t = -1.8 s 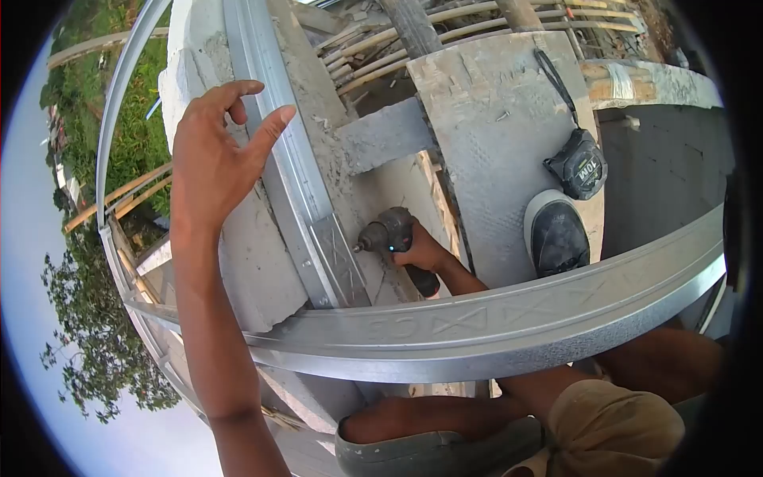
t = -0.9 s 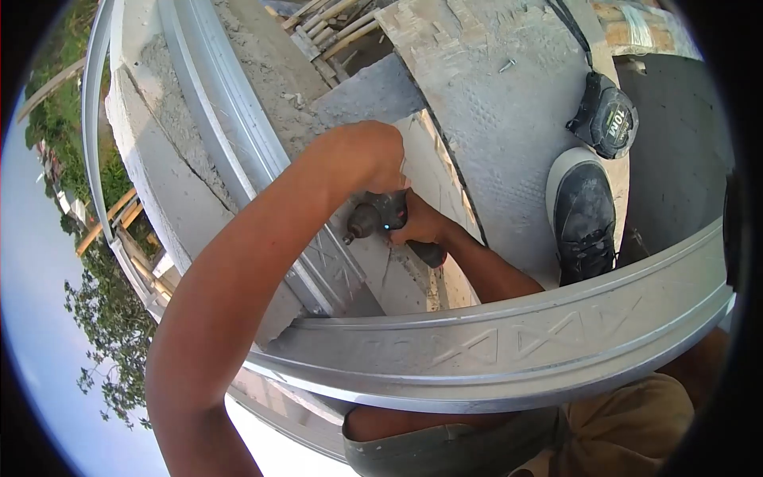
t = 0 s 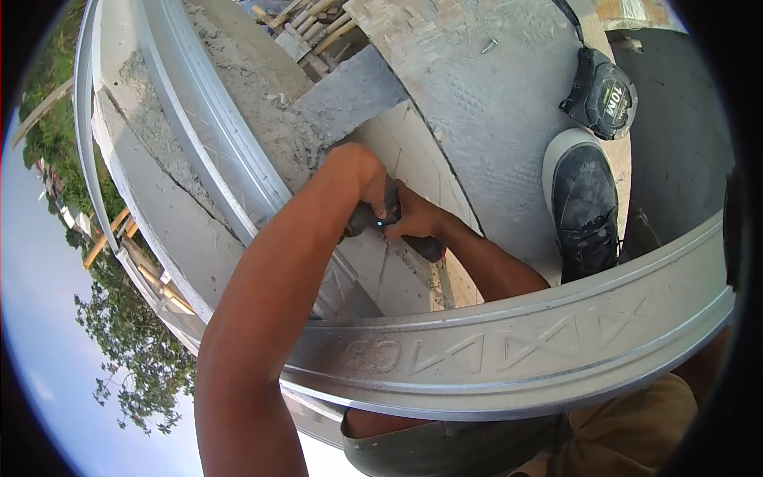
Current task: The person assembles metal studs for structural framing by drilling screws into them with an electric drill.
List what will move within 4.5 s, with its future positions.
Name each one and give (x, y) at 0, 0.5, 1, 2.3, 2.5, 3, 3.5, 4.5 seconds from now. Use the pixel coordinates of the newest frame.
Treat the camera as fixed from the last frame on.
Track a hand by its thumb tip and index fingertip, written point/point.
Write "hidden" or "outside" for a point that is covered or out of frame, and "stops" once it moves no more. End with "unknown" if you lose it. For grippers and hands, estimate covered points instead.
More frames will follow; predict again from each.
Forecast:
gray and red cordless drill: (379, 212) (378, 213) (379, 213) (379, 213) (379, 213) (374, 215) (385, 217) (480, 315)
left hand: (376, 224)/(365, 200) (382, 221)/(360, 197) (380, 220)/(357, 196) (378, 223)/(360, 199) (377, 223)/(360, 199) (376, 223)/(349, 199) (418, 124)/(385, 147) (190, 349)/(185, 339)
right hand: (386, 235)/(385, 192) (386, 234)/(384, 192) (386, 237)/(384, 187) (385, 235)/(387, 189) (384, 234)/(386, 188) (379, 238)/(380, 190) (385, 247)/(395, 199) (445, 280)/(453, 284)

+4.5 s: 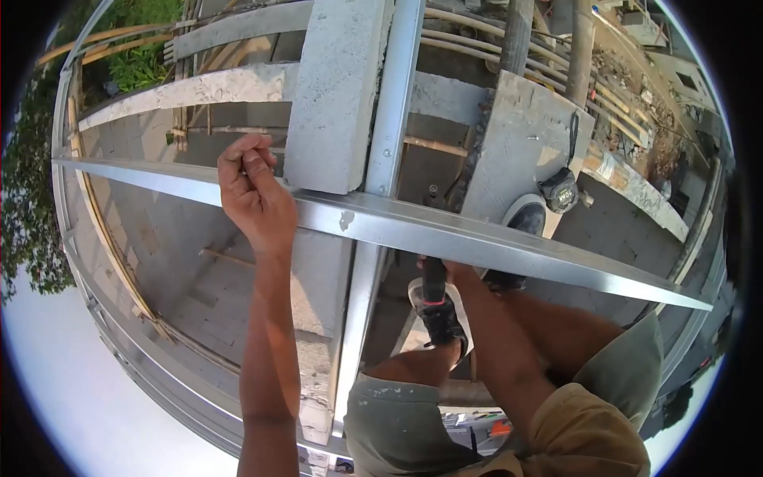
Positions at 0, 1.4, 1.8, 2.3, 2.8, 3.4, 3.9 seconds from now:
gray and red cordless drill: (434, 274) (345, 424) (341, 428) (357, 428) (392, 398) (416, 391) (419, 388)
short metal stud bracket: hidden (413, 371) (413, 371) (413, 371) (413, 371) (418, 368) (429, 402)
small self-drilling screw: hidden (305, 422) (323, 424) (339, 427) (393, 394) (428, 388) (434, 395)
left hand: (250, 152)/(257, 138) (301, 426)/(302, 414) (321, 426)/(319, 415) (338, 432)/(337, 418) (372, 418)/(378, 399) (422, 369)/(432, 360) (444, 403)/(444, 393)
right hand: (423, 238)/(421, 246) (344, 440)/(356, 414) (348, 439)/(336, 423) (364, 440)/(357, 422) (401, 415)/(398, 394) (426, 409)/(419, 384) (426, 412)/(421, 375)

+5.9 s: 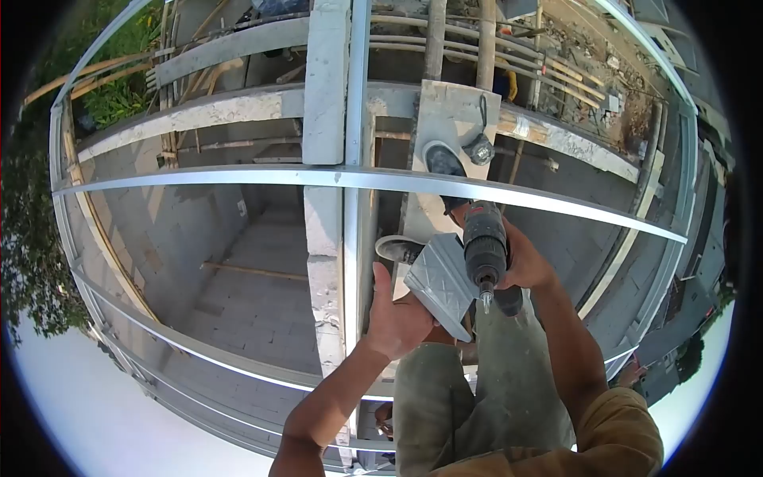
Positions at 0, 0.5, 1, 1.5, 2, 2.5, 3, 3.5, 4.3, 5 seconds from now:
gray and red cordless drill: (485, 242) (488, 218) (559, 184) (548, 208) (547, 207) (544, 200) (558, 210) (523, 272) (505, 271) (457, 214)
short metal stud bracket: (442, 284) (444, 300) (359, 125) (361, 153) (363, 152) (358, 154) (366, 151) stops
small self-drilling screw: (486, 306) (506, 299) (605, 247) (565, 266) (547, 268) (526, 254) (507, 247) (458, 303) (449, 269) (422, 189)
left hand: (374, 262)/(448, 263) (420, 291)/(433, 294) (347, 137)/(338, 136) (352, 141)/(358, 135) (353, 143)/(357, 136) (354, 148)/(356, 135) (365, 150)/(362, 132) stops
right hand: (487, 290)/(473, 218) (489, 266)/(471, 190) (548, 223)/(540, 200) (551, 222)/(528, 194) (548, 231)/(533, 185) (550, 224)/(539, 176) (565, 235)/(555, 190) (522, 299)/(520, 256) (500, 298)/(499, 273) (441, 222)/(442, 214)

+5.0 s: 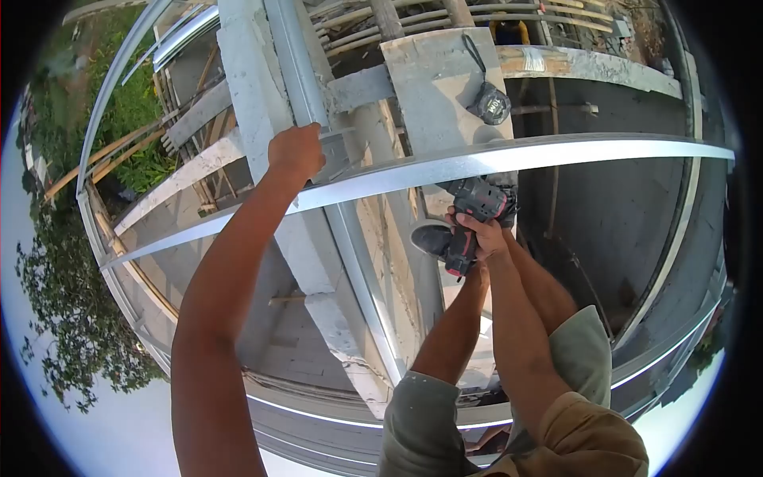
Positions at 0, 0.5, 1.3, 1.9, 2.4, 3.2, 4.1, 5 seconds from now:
gray and red cordless drill: (479, 200) (434, 120) (400, 126) (393, 127) (391, 124) (392, 128) (391, 129) (387, 132)
small self-drilling screw: (402, 182) (367, 126) (335, 143) (327, 141) (327, 143) (329, 144) hidden hidden
right hand: (459, 217)/(459, 205) (435, 136)/(430, 126) (401, 145)/(399, 129) (394, 149)/(387, 131) (391, 145)/(388, 128) (394, 149)/(384, 127) (391, 148)/(388, 134) (386, 150)/(384, 137)

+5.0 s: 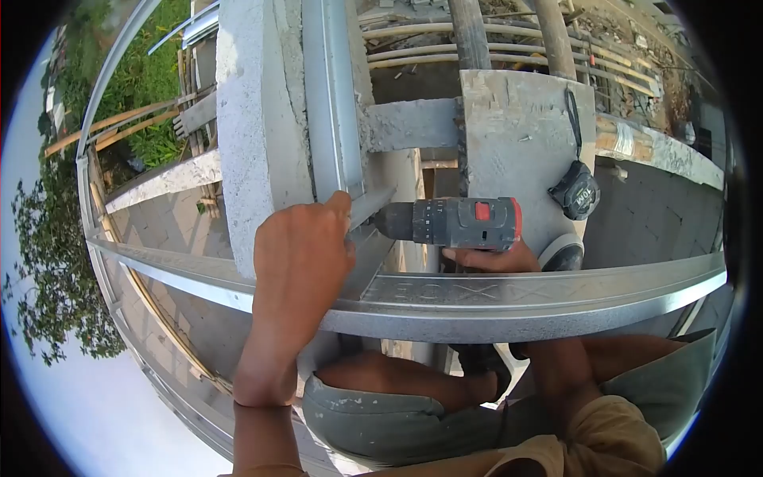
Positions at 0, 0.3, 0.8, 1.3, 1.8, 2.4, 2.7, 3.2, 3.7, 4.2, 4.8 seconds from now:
gray and red cordless drill: (458, 223) (455, 222) (452, 213) (453, 207) (453, 212) (451, 213) (473, 215) (549, 173) (542, 177) (523, 184) (513, 172)
short metal stud bracket: (368, 238) (369, 236) (368, 241) (371, 241) (370, 242) (368, 238) (358, 245) (357, 249) (355, 252) stops
small self-drilling screw: hidden hidden hidden hidden hidden hidden hidden hidden hidden (380, 147) (345, 126)
left hand: (344, 246)/(331, 227) (346, 243)/(333, 224) (346, 244)/(331, 224) (343, 244)/(331, 220) (341, 243)/(328, 218) (344, 247)/(331, 220) (339, 258)/(312, 220) (387, 126)/(414, 145) (376, 120)/(395, 118) (361, 119)/(381, 101) (343, 140)/(351, 116)
right hand: (451, 255)/(450, 229) (448, 254)/(447, 230) (443, 246)/(440, 227) (446, 241)/(444, 221) (442, 237)/(446, 217) (450, 248)/(445, 218) (473, 252)/(463, 219) (554, 215)/(519, 185) (546, 221)/(511, 192) (523, 223)/(488, 193) (514, 212)/(483, 188)

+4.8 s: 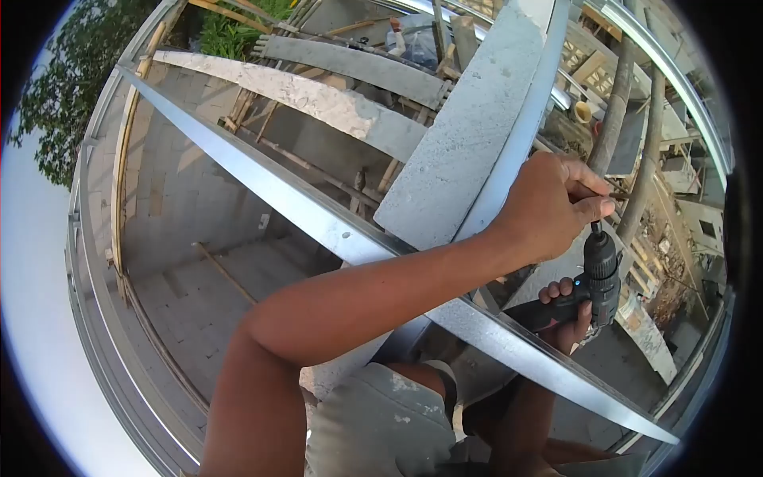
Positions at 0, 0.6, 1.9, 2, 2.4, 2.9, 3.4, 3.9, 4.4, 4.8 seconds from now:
gray and red cordless drill: (601, 281) (599, 284) (551, 317) hidden hidden hidden hidden hidden hidden hidden
small self-drilling screw: (603, 199) (598, 214) (489, 267) hidden hidden hidden hidden hidden hidden hidden
left hand: (609, 208)/(600, 194) (605, 203)/(594, 192) (519, 291)/(471, 167) (495, 297)/(448, 161) (479, 274)/(411, 149) (470, 265)/(429, 151) (476, 242)/(420, 148) (475, 268)/(442, 148) (475, 265)/(440, 148) (477, 257)/(432, 147)
right hand: (588, 306)/(574, 281) (588, 307)/(570, 279) (540, 335)/(536, 319) unknown

